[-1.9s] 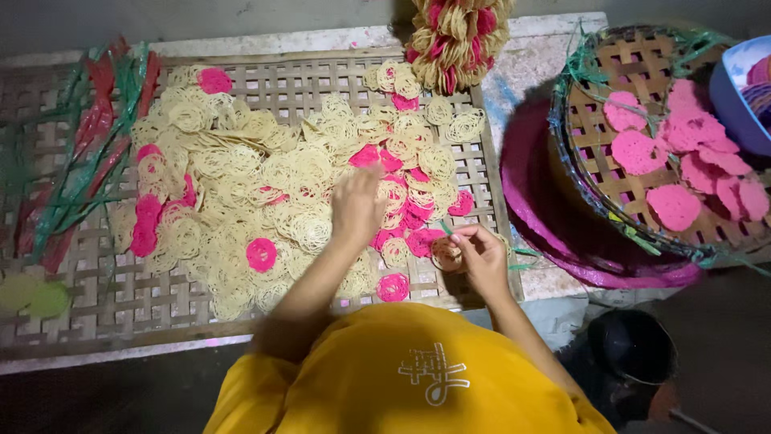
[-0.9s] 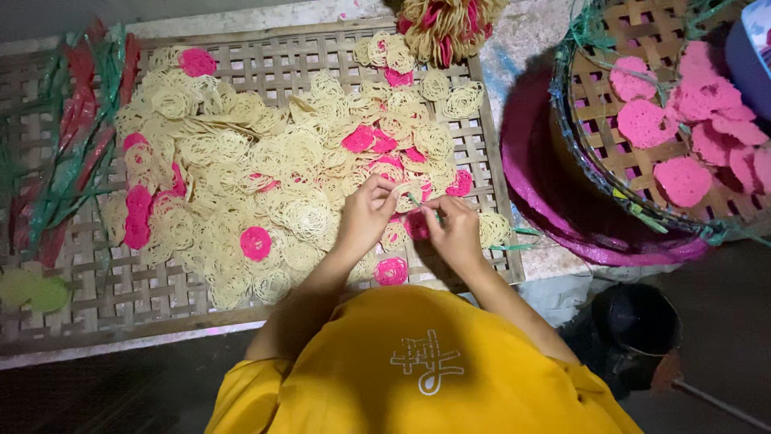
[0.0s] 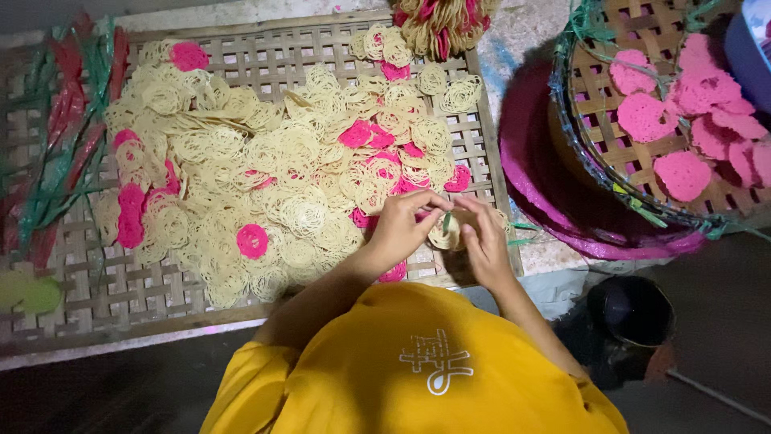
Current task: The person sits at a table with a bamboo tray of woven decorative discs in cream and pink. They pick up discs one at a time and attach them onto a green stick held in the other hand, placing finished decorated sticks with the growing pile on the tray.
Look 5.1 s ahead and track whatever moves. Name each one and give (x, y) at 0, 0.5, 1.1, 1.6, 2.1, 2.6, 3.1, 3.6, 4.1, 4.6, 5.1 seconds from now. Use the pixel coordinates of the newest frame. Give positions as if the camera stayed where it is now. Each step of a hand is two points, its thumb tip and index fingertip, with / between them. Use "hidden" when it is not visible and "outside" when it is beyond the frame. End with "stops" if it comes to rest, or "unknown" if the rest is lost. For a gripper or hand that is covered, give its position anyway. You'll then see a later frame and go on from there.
green stick threaded with discs: (464, 229) (459, 228) (456, 230) (465, 228) (463, 233) (452, 228) stops
cream woven disc: (367, 190) (362, 202) (399, 204) (438, 210) hidden hidden hidden hidden hidden hidden hidden
cream woven disc: hidden hidden hidden (386, 178) (384, 178) (395, 193) (420, 204) hidden hidden hidden hidden
cream woven disc: hidden hidden hidden hidden hidden hidden (376, 174) (376, 174) (382, 175) (403, 190) (430, 215)
left hand: (442, 211)/(451, 206) (365, 210)/(364, 191) (394, 200)/(396, 186) (427, 213)/(433, 203) (359, 200)/(381, 167) (388, 192)/(394, 182) (414, 207)/(426, 192) (424, 202)/(441, 177) (382, 175)/(381, 161) (401, 193)/(407, 175) (423, 209)/(434, 198)
right hand: (463, 227)/(460, 209) (445, 214)/(443, 213) (419, 217)/(423, 216) (448, 214)/(450, 205) (454, 214)/(443, 221) (420, 212)/(420, 215) (423, 210)/(423, 213) (452, 206)/(441, 214) (422, 208)/(414, 217) (416, 197)/(411, 204) (442, 211)/(437, 200)

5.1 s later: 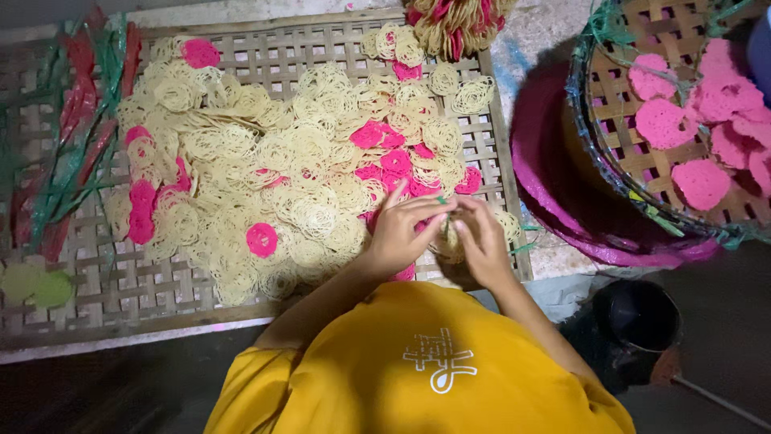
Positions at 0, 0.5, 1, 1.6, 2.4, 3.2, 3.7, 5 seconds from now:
cream woven disc: (342, 157) (343, 152) (358, 163) (372, 163) (410, 194) (452, 231) hidden hidden
cream woven disc: hidden hidden hidden hidden hidden (381, 177) (379, 168) (383, 150)
left hand: (442, 219)/(453, 208) (353, 162)/(348, 157) (370, 169)/(362, 157) (360, 156)/(369, 140) (401, 190)/(415, 173) (440, 225)/(454, 203) (386, 182)/(384, 152) (371, 168)/(371, 151)
right hand: (461, 221)/(456, 209) (453, 210)/(447, 218) (428, 215)/(428, 222) (428, 215)/(428, 222) (429, 215)/(430, 222) (466, 217)/(467, 200) (450, 207)/(446, 219) (433, 206)/(430, 216)

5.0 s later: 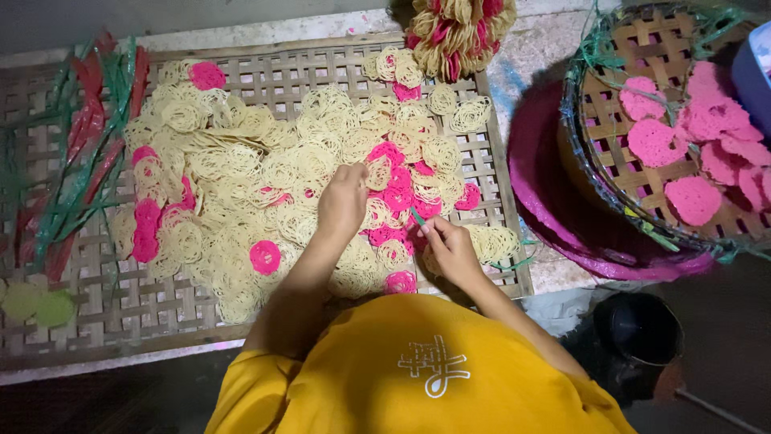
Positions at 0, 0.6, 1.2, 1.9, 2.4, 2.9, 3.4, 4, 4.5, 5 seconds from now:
cream woven disc: (376, 174) (384, 188) (404, 210) (436, 235) hidden hidden hidden hidden hidden hidden
cream woven disc: hidden hidden (381, 178) (381, 178) (383, 180) (405, 198) (406, 207) (418, 221) (413, 199) (411, 198)
left hand: (365, 190)/(365, 174) (383, 192)/(377, 168) (399, 209)/(411, 194) (425, 231)/(436, 213) (384, 184)/(378, 155) (393, 197)/(399, 187) (403, 203)/(408, 190) (414, 216)/(414, 200) (408, 192)/(407, 189) (404, 198)/(407, 186)
right hand: (426, 226)/(423, 236) (427, 231)/(424, 242) (423, 228)/(421, 238) (459, 224)/(453, 211) (441, 234)/(436, 247) (424, 230)/(419, 240) (429, 225)/(424, 237) (435, 220)/(434, 229) (442, 222)/(439, 229) (425, 218)/(425, 228)

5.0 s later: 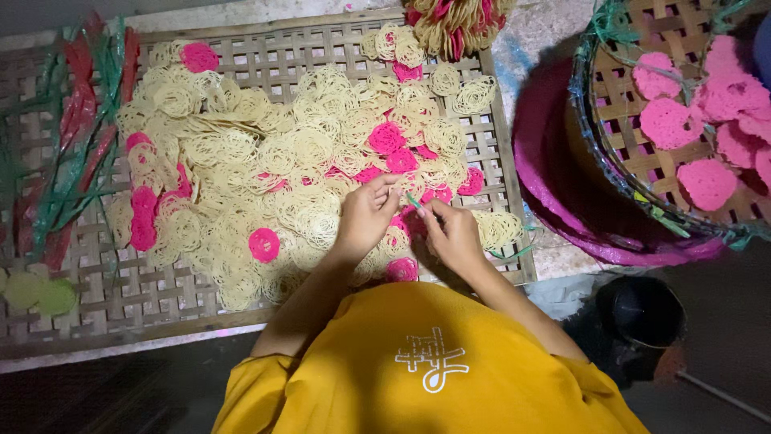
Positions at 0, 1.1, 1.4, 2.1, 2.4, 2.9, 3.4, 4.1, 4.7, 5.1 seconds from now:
cream woven disc: (407, 189) (419, 196) (422, 200) (437, 215) (451, 232) hidden hidden hidden hidden hidden
cream woven disc: hidden hidden hidden hidden (292, 161) (286, 158) (384, 185) (407, 187) stops
left hand: (401, 189)/(404, 177) (416, 202)/(416, 188) (409, 201)/(423, 191) (429, 213)/(437, 210) (432, 207)/(434, 204) (330, 173)/(302, 145) (371, 179)/(382, 171) (404, 192)/(413, 171) (411, 194)/(420, 173) (397, 185)/(408, 173)
right hand: (421, 209)/(422, 219) (423, 204)/(431, 213) (425, 206)/(430, 209) (441, 219)/(438, 226) (479, 208)/(479, 187) (461, 208)/(452, 217) (422, 212)/(420, 221) (431, 207)/(432, 213) stops

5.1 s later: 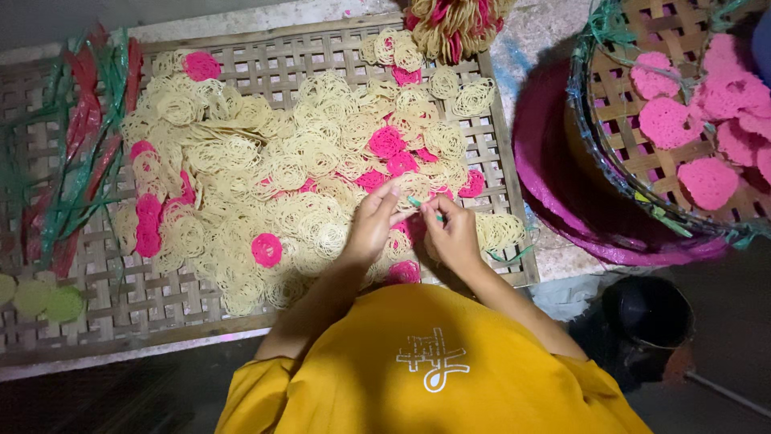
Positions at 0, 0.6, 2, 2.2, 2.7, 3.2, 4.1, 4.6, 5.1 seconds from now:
cream woven disc: (410, 189) (416, 194) (441, 237) hidden hidden hidden hidden hidden hidden
pink woven disc: (387, 142) (387, 142) (387, 142) (387, 142) (404, 148) (412, 179) (415, 177) stops
left hand: (395, 188)/(406, 176) (411, 201)/(418, 181) (392, 194)/(397, 176) (375, 170)/(374, 149) (391, 144)/(395, 136) (398, 185)/(402, 171) (398, 184)/(403, 170) (399, 188)/(402, 172) (406, 189)/(410, 169)
right hand: (423, 205)/(424, 218) (425, 204)/(429, 211) (451, 211)/(440, 214) (451, 208)/(442, 212) (442, 200)/(439, 206) (430, 200)/(430, 206) (427, 188)/(429, 192) stops

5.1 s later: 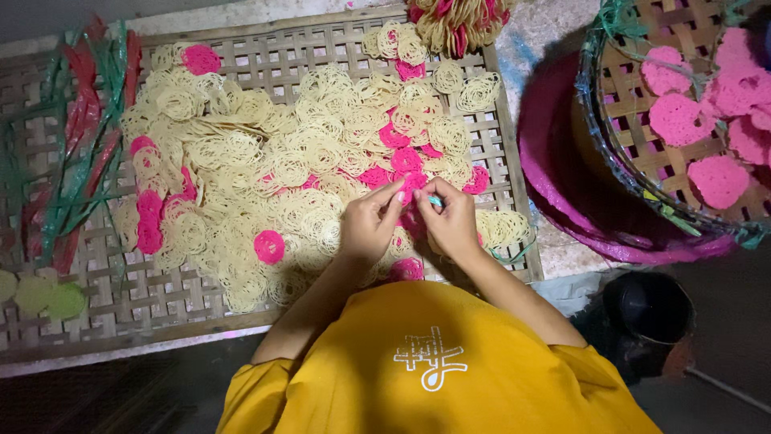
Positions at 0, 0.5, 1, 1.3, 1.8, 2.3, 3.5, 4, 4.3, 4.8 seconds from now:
green stick threaded with discs: (464, 229) (468, 235) (474, 238) (473, 237) (467, 230) (427, 236) (431, 249) (434, 250) (440, 247) (441, 247)
pink woven disc: (411, 188) (422, 202) (434, 238) (436, 244) (437, 238) (381, 239) hidden (406, 258) hidden hidden
cream woven disc: hidden hidden hidden hidden hidden (329, 186) (384, 219) (420, 250) hidden hidden
cream woven disc: hidden hidden hidden hidden hidden hidden hidden hidden (308, 167) (331, 173)
left hand: (399, 195)/(403, 174) (417, 202)/(424, 191) (436, 228)/(446, 219) (426, 251)/(436, 225) (397, 215)/(410, 197) (318, 182)/(315, 173) (373, 222)/(384, 202) (385, 236)/(406, 212) (390, 237)/(412, 213) (331, 168)/(324, 167)
right hand: (418, 192)/(423, 200) (430, 206)/(431, 207) (445, 238)/(441, 221) (439, 236)/(432, 228) (438, 229)/(433, 226) (392, 222)/(390, 221) (390, 225)/(397, 228) (438, 223)/(437, 213) (417, 236)/(410, 236) (401, 233)/(398, 234)

